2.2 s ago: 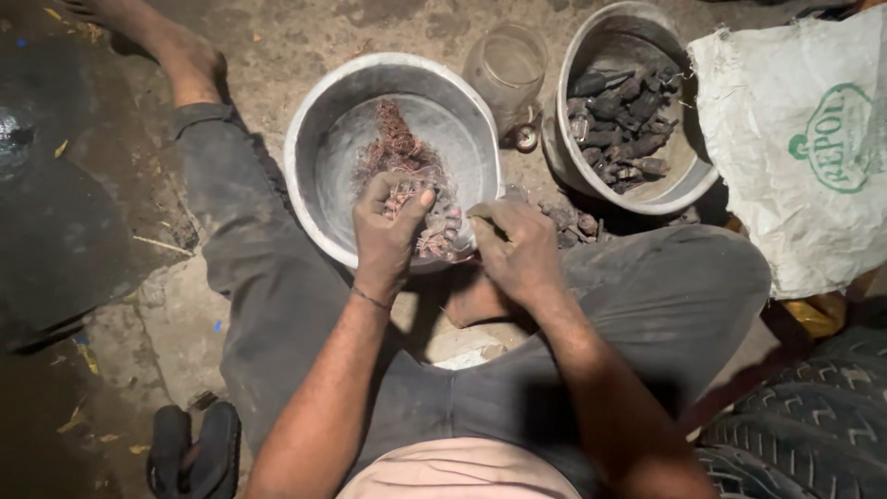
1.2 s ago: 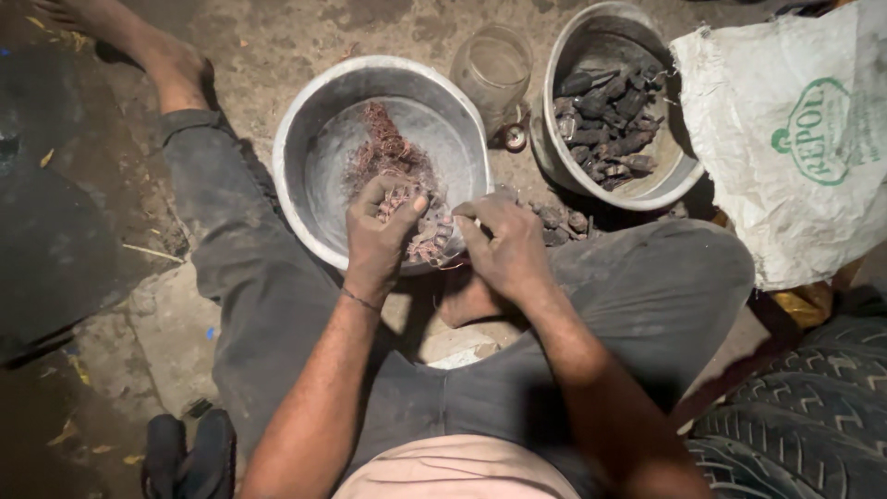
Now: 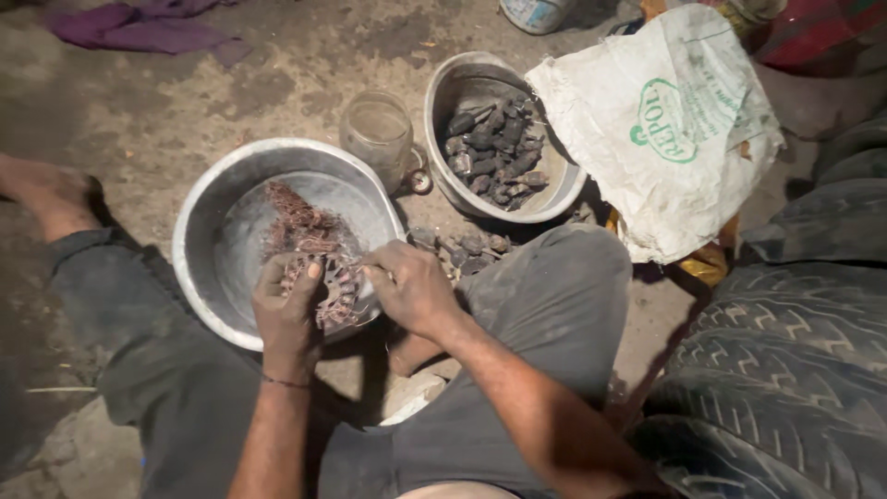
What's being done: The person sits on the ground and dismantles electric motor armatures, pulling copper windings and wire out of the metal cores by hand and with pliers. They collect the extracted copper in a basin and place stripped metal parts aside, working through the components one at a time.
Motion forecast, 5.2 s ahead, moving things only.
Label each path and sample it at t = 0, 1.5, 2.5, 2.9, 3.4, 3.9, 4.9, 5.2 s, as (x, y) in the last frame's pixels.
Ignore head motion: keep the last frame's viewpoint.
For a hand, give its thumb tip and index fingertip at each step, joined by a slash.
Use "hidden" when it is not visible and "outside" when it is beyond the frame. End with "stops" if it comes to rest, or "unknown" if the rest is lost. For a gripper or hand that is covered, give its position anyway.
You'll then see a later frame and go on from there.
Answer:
round motor core with copper windings: (322, 288) (318, 296) (320, 304) (327, 301) (337, 308) (325, 297) (350, 309) (339, 300)
left hand: (315, 269)/(308, 262) (320, 278)/(305, 273) (312, 282)/(308, 277) (328, 283)/(313, 276) (338, 286)/(328, 278) (328, 277)/(307, 276) (348, 284)/(341, 281) (324, 276)/(322, 273)
right hand: (370, 271)/(369, 263) (388, 270)/(387, 269) (386, 278)/(383, 276) (398, 278)/(394, 269) (396, 280)/(397, 271) (373, 297)/(365, 266) (380, 288)/(376, 279) (385, 282)/(381, 276)

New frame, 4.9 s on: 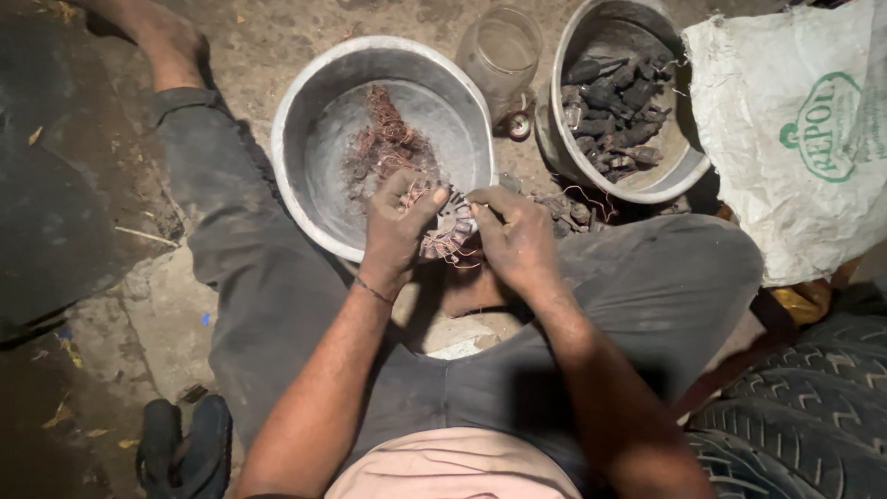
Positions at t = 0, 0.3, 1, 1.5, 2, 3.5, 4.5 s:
round motor core with copper windings: (438, 222) (427, 209) (427, 211) (425, 207) (426, 212) (435, 215) (421, 201)
left hand: (444, 193)/(436, 189) (420, 178)/(417, 175) (439, 189)/(423, 183) (429, 181)/(419, 181) (428, 183)/(420, 183) (429, 189)/(426, 180) (430, 179)/(409, 171)
right hand: (476, 207)/(472, 197) (487, 203)/(481, 195) (477, 204)/(480, 183) (479, 205)/(485, 204) (484, 200)/(490, 185) (472, 207)/(469, 196) (473, 204)/(480, 199)

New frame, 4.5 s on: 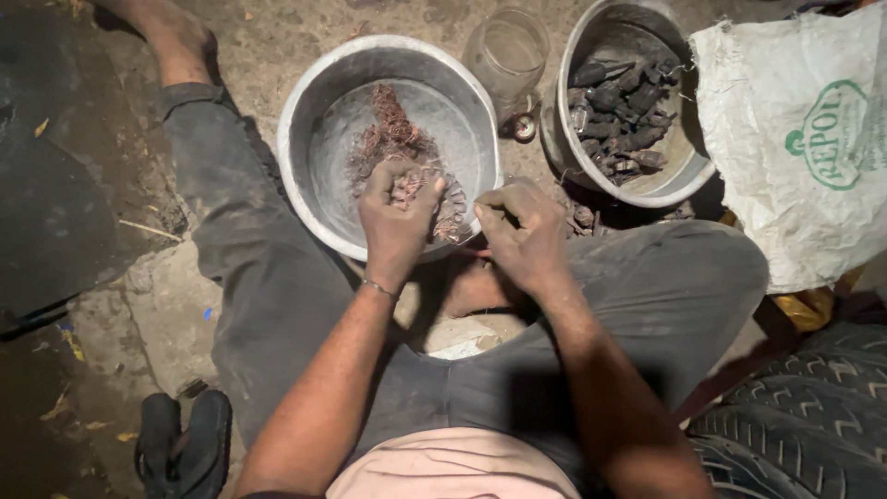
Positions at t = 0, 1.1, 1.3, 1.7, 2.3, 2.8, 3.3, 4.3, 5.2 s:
left hand: (438, 181)/(417, 172) (443, 188)/(428, 178) (438, 183)/(425, 176) (450, 190)/(434, 181) (446, 187)/(424, 175) (436, 177)/(418, 169) (441, 187)/(429, 176) (439, 180)/(420, 169) (446, 186)/(429, 174)
right hand: (481, 207)/(488, 202) (485, 207)/(486, 208) (477, 215)/(473, 194) (490, 198)/(497, 196) (489, 204)/(492, 201) (483, 202)/(489, 197) (480, 208)/(484, 176) (488, 205)/(486, 195) (497, 195)/(500, 187)

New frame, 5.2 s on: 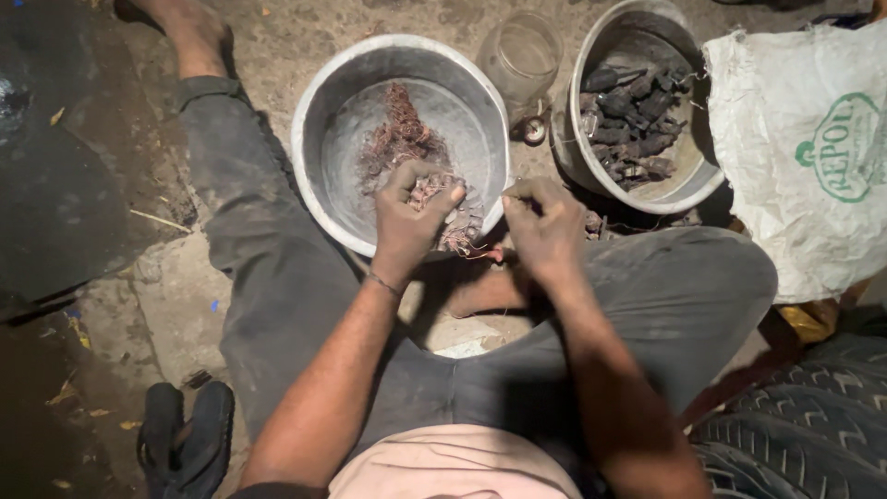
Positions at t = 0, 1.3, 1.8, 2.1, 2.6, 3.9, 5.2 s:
round motor core with copper windings: (443, 212) (447, 212) (439, 207) (453, 218) (443, 221) (420, 195) (354, 173)
left hand: (460, 190)/(443, 178) (455, 186)/(441, 174) (447, 185)/(432, 175) (456, 194)/(446, 187) (456, 202)/(445, 191) (422, 176)/(404, 171) (342, 159)/(331, 165)
right hand: (509, 200)/(512, 193) (495, 212)/(493, 205) (494, 212)/(498, 202) (507, 204)/(508, 204) (521, 209)/(521, 212) (521, 214)/(527, 202) (554, 208)/(560, 208)

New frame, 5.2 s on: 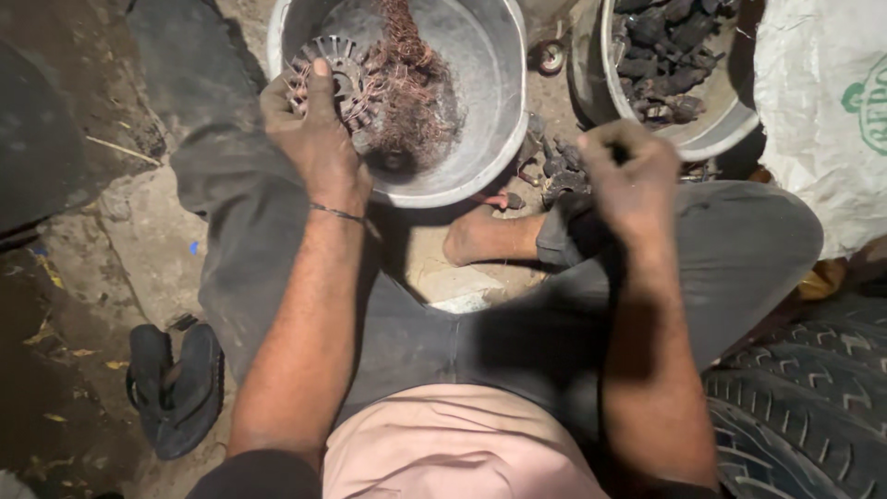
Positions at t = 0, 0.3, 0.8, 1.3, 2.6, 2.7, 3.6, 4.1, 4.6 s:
round motor core with copper windings: (334, 86) (351, 85) (359, 99) (358, 93) (387, 113) (388, 109) (409, 131) (408, 126) (429, 133)
red-handled pliers: (499, 201) (499, 201) (487, 206) (477, 210) (525, 171) (519, 179) (522, 187) (584, 191) (494, 179)
left hand: (318, 64)/(304, 73) (333, 69)/(315, 72) (341, 71)/(329, 75) (344, 70)/(323, 70) (379, 91)/(366, 80) (387, 94)/(372, 81) (425, 130)/(397, 108) (423, 127)/(393, 101) (439, 142)/(415, 112)
right hand: (582, 141)/(589, 142) (459, 247)/(456, 252) (461, 220)/(474, 206) (489, 234)/(495, 231) (517, 214)/(510, 204) (517, 220)/(496, 203) (515, 223)/(507, 184) (549, 240)/(514, 185) (477, 226)/(468, 224)

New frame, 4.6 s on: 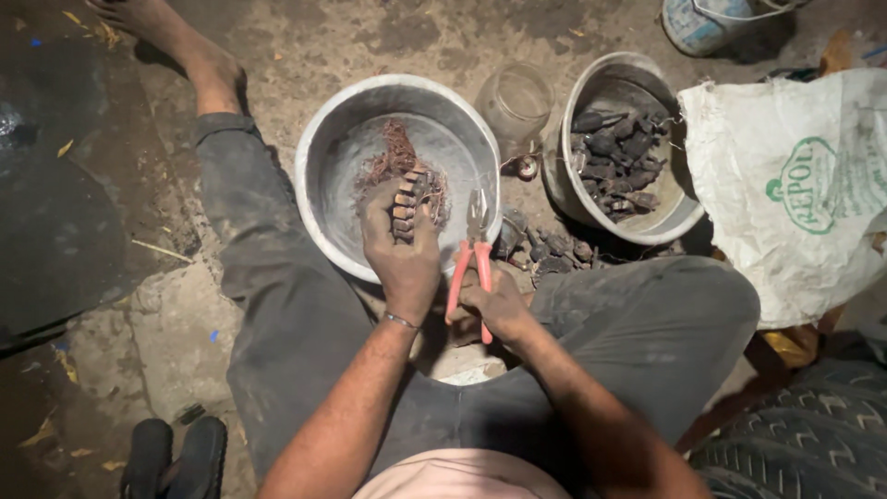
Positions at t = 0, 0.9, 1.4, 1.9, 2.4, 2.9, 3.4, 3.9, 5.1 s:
round motor core with copper windings: (413, 205) (444, 231) (447, 238) (424, 248) (426, 256) (400, 263) hidden hidden hidden
red-handled pliers: (475, 249) (488, 259) (489, 270) (464, 266) (491, 289) (433, 356) (465, 335) stops
bent strand of copper wire: hidden hidden hidden hidden hidden hidden (566, 206) (566, 206) (529, 262)
left hand: (422, 212)/(401, 189) (419, 209)/(444, 201) (426, 211)/(451, 210) (423, 229)/(414, 214) (431, 233)/(415, 232) (415, 236)/(392, 240) (450, 268)/(431, 263) (439, 363)/(450, 350) (540, 342)/(525, 306)
right hand: (461, 291)/(453, 290) (481, 285)/(466, 287) (501, 300)/(470, 285) (474, 317)/(443, 278) (513, 328)/(518, 327) (465, 364)/(468, 356) (469, 278)/(467, 240) (668, 174)/(675, 177) (562, 279)/(554, 272)

